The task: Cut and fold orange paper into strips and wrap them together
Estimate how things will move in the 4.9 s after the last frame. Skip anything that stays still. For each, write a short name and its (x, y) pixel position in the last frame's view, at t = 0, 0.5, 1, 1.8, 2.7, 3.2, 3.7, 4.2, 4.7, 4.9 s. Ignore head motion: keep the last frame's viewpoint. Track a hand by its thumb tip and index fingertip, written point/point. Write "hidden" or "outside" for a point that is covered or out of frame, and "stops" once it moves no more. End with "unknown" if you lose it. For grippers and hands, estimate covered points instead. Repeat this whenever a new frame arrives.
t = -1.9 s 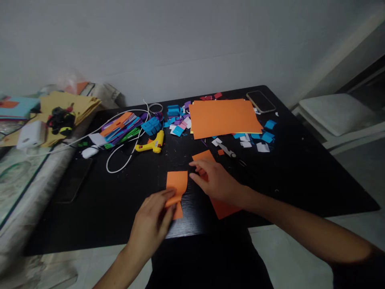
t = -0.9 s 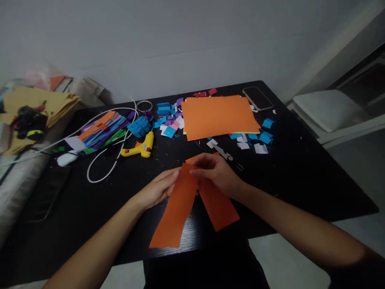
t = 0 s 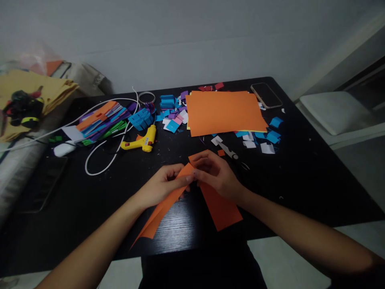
orange paper strip: (164, 204) (163, 209) (163, 211) (169, 215) (166, 209) (165, 206) (164, 206) (163, 209) stops
left hand: (195, 176)/(191, 185) (199, 187)/(193, 196) (197, 183)/(192, 193) (195, 176)/(193, 183) (191, 173)/(190, 180) (190, 173)/(187, 180) stops
right hand: (191, 173)/(193, 164) (190, 179)/(190, 193) (191, 171)/(193, 178) (191, 175)/(191, 168) (190, 178)/(190, 171) (190, 180)/(190, 171) (190, 181)/(189, 173) (189, 183)/(188, 175) (188, 184)/(188, 175) (188, 184)/(190, 178)

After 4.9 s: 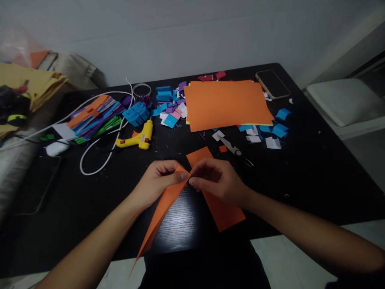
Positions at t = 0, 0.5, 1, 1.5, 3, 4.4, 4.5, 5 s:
orange paper strip: (160, 211) (167, 212) (167, 210) (173, 215) (202, 215) (215, 219) stops
left hand: (190, 175)/(187, 181) (186, 167)/(186, 180) (187, 167)/(185, 175) (193, 177)/(190, 185) (195, 180)/(188, 192) (187, 180)/(189, 174) stops
right hand: (187, 185)/(190, 177) (190, 176)/(194, 179) (192, 171)/(197, 175) (191, 171)/(194, 176) (189, 172)/(190, 174) (190, 176)/(191, 180) stops

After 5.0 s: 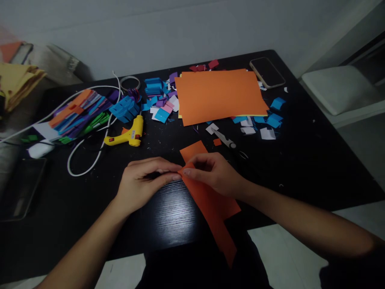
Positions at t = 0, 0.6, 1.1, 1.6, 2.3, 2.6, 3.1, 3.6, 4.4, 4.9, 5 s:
orange paper strip: (209, 213) (210, 213) (209, 213) (208, 213) (204, 207) (202, 204) (204, 202) (186, 182) (167, 184) (163, 195) (164, 193)
left hand: (179, 177)/(182, 172) (180, 177)/(182, 171) (180, 178)/(182, 172) (175, 167)/(176, 174) (175, 167)/(172, 176) (174, 164)/(171, 173) (176, 164)/(175, 170) (160, 160)/(157, 166) (159, 203)/(161, 189) (150, 196)/(160, 193) (152, 193)/(161, 192)
right hand: (182, 172)/(185, 176) (182, 173)/(184, 176) (181, 174)/(184, 176) (180, 173)/(184, 176) (181, 165)/(187, 176) (181, 167)/(184, 176) (179, 172)/(186, 181) (179, 173)/(182, 185) (177, 175)/(178, 175) (173, 191)/(166, 182) (175, 187)/(167, 185)

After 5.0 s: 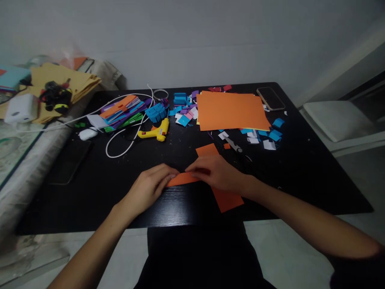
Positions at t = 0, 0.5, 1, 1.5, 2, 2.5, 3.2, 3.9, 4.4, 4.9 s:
left hand: (173, 176)/(179, 177) (174, 174)/(178, 175) (173, 175)/(177, 174) (175, 189)/(186, 175) (176, 194)/(186, 179) (157, 202)/(166, 187) (159, 201)/(165, 186) (165, 198)/(167, 185) (164, 195)/(166, 187) (163, 178)/(167, 175)
right hand: (191, 175)/(185, 173) (189, 169)/(185, 172) (190, 167)/(189, 170) (206, 179)/(196, 177) (210, 182)/(200, 174) (199, 186)/(197, 175) (199, 193)/(200, 175) (195, 191)/(197, 178) (205, 176)/(202, 169) (200, 167)/(196, 169)

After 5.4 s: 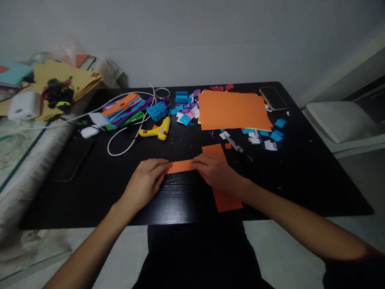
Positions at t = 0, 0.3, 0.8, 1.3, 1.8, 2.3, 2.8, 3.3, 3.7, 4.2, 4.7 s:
orange paper strip: (182, 166) (181, 166) (181, 166) (180, 167) (177, 166) (177, 167) (177, 166) (176, 170) (175, 170) (178, 169) (179, 169)
left hand: (167, 171)/(172, 166) (169, 179)/(177, 169) (183, 180)/(179, 167) (173, 180)/(165, 164) (166, 181)/(156, 165) (166, 180)/(157, 165) (164, 180)/(155, 165) (163, 183)/(163, 171) (164, 183)/(163, 171) (164, 183)/(163, 170) (165, 176)/(162, 170)
right hand: (198, 166)/(190, 169) (195, 171)/(188, 171) (194, 174)/(186, 166) (196, 174)/(191, 164) (173, 184)/(173, 170) (185, 180)/(183, 164) (201, 171)/(202, 160) (170, 168)/(172, 169) (178, 161)/(180, 163) (205, 155)/(207, 158) (201, 156)/(212, 158)

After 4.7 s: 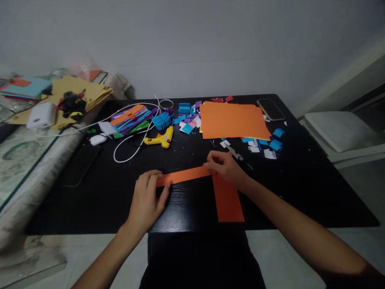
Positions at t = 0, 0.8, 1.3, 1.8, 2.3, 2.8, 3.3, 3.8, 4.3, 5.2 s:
orange paper strip: (182, 176) (193, 174) stops
left hand: (168, 182)/(165, 177) (197, 161)/(200, 159) (197, 157)/(195, 151) (199, 158)/(195, 153) (198, 157)/(195, 153) (196, 155)/(192, 154) (197, 156)/(196, 152) (194, 150)/(193, 149) (183, 142)/(189, 147) (190, 153)/(182, 169)
right hand: (203, 164)/(214, 165) (206, 157)/(202, 159) (204, 162)/(197, 156) (204, 163)/(196, 157) (203, 164)/(195, 156) (206, 159)/(200, 155) (211, 151)/(213, 159) (206, 157)/(208, 160) (206, 157)/(205, 160) (207, 159)/(203, 158)

